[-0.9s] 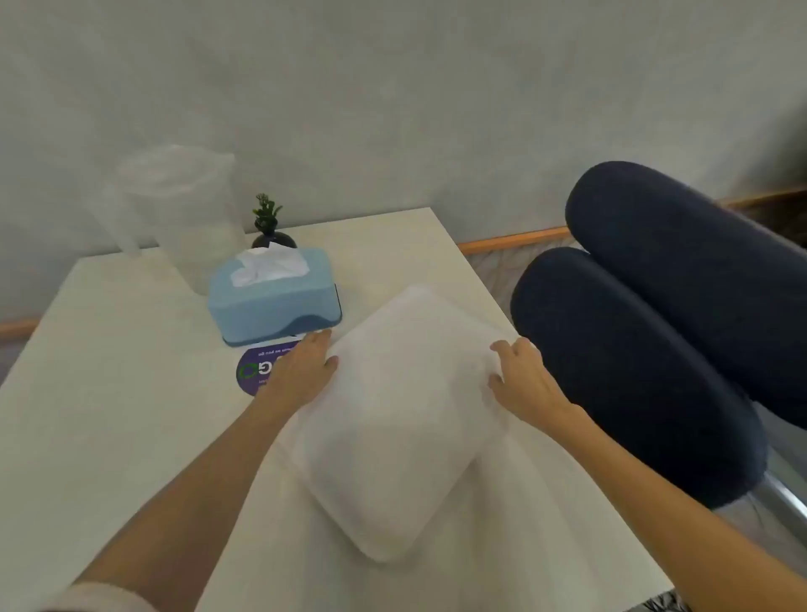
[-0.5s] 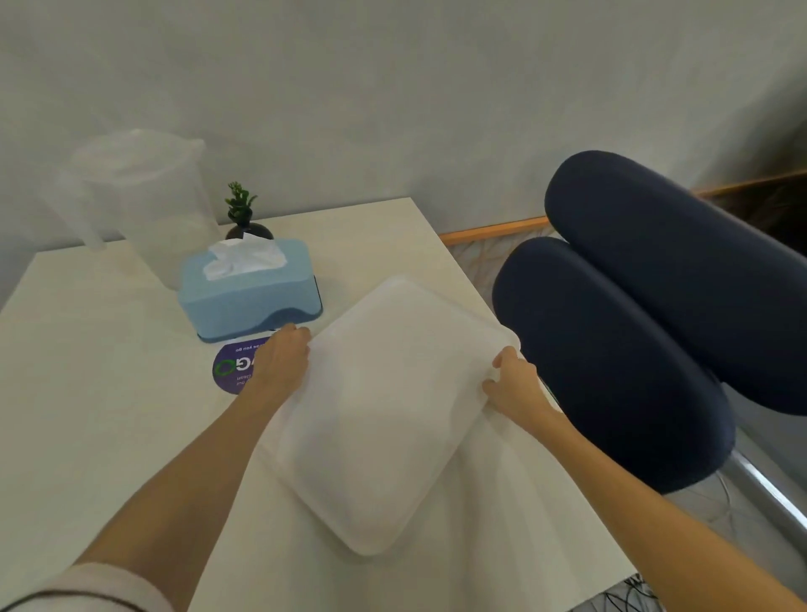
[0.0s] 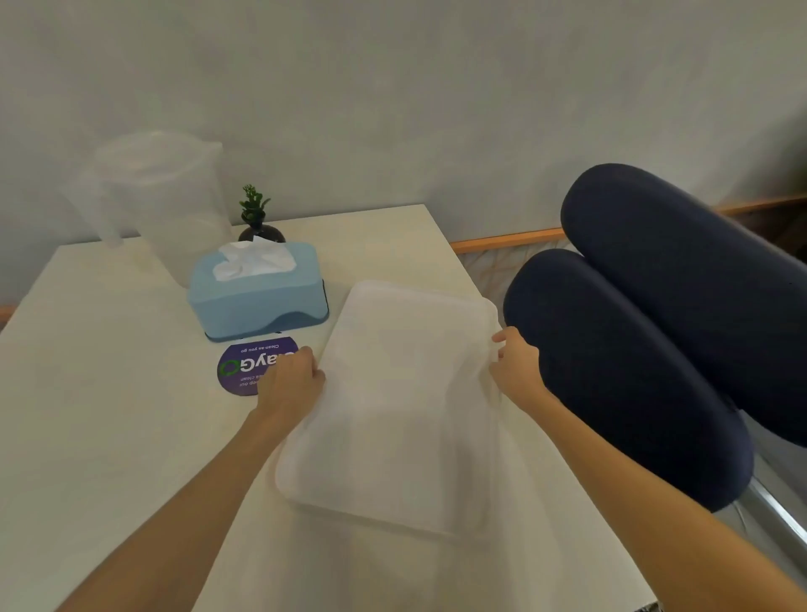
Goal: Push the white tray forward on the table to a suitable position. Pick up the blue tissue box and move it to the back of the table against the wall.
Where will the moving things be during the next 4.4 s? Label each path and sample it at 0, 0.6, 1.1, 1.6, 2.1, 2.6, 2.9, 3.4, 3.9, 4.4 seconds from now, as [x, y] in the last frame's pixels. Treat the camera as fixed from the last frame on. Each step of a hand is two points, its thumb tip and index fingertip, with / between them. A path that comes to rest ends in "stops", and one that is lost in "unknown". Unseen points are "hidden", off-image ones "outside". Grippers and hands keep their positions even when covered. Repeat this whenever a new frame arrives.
white plastic tray: [398, 397] [422, 380] [429, 386] [435, 385] stops
blue tissue box: [258, 289] [258, 289] [258, 289] [258, 289] [258, 289] [258, 289] [261, 288] [246, 285] [294, 217] [395, 219]
left hand: [315, 369]/[307, 371] [338, 384]/[329, 386] [346, 398]/[335, 401] [352, 420]/[340, 414] [265, 372]/[265, 367] [178, 296]/[164, 304] [186, 276]/[200, 293] [177, 277]/[175, 273] [225, 214]/[209, 200] [351, 211]/[333, 207]
right hand: [500, 363]/[499, 339] [500, 329]/[495, 327] [502, 333]/[499, 334] [498, 320]/[494, 307] [427, 291]/[417, 287] [318, 269]/[331, 262] [308, 264]/[306, 278] [287, 268]/[299, 270] [341, 203]/[353, 190] [431, 199]/[433, 194]

